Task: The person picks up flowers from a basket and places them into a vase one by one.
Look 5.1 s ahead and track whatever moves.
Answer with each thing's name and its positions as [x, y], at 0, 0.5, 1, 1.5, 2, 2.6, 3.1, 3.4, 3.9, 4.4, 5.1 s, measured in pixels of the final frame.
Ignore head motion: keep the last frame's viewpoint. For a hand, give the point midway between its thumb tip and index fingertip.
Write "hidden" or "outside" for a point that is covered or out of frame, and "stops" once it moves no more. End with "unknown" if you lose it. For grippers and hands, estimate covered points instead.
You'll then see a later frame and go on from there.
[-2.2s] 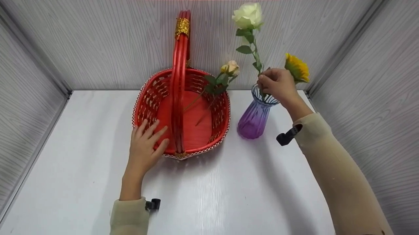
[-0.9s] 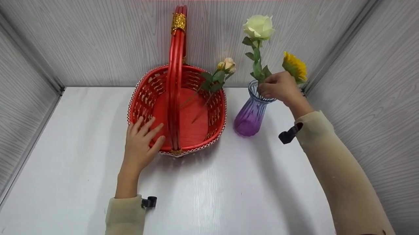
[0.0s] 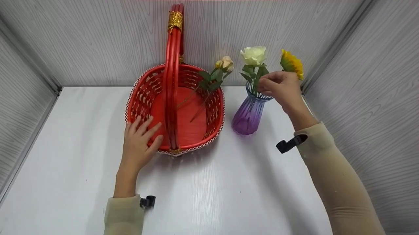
right hand: [256, 78] [230, 87] [211, 94] [203, 93] [199, 94] [204, 95] [206, 94] [204, 94] [201, 97] [202, 94] [197, 91]

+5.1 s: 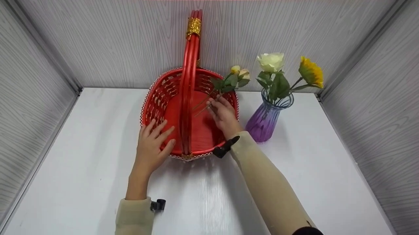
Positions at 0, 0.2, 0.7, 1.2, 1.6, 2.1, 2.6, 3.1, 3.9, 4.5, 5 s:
peach rose: [227, 90] [226, 89] [226, 87] [231, 84] [231, 86] [230, 86] [232, 86] [244, 90] [292, 86] [314, 89] [338, 90]
right hand: [211, 95] [211, 96] [211, 96] [215, 98] [218, 100] [221, 105] [221, 106] [224, 111] [265, 99] [287, 93] [306, 89]

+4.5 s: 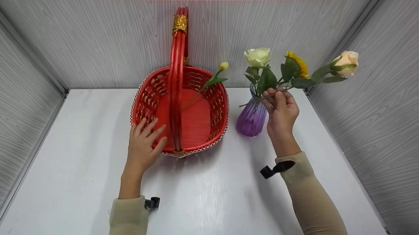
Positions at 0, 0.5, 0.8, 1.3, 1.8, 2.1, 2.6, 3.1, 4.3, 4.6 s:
peach rose: [300, 82] [322, 82] [328, 82] [315, 75] [312, 71] [304, 72] [300, 74] [297, 76] [278, 94] [278, 94]
right hand: [274, 87] [292, 82] [297, 82] [288, 82] [290, 80] [283, 82] [278, 85] [277, 87] [250, 109] [235, 106]

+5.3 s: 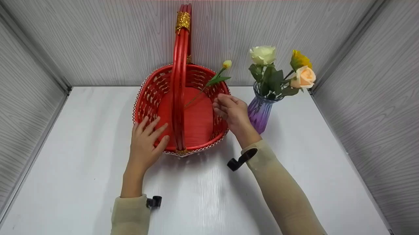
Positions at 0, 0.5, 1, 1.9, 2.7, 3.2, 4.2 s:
right hand: [216, 92] [211, 89] [207, 86] [204, 87] stops

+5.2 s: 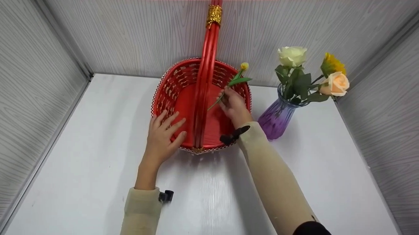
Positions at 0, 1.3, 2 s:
pale yellow tulip: [228, 86] [240, 91] [237, 91]
right hand: [222, 85] [236, 95] [244, 92]

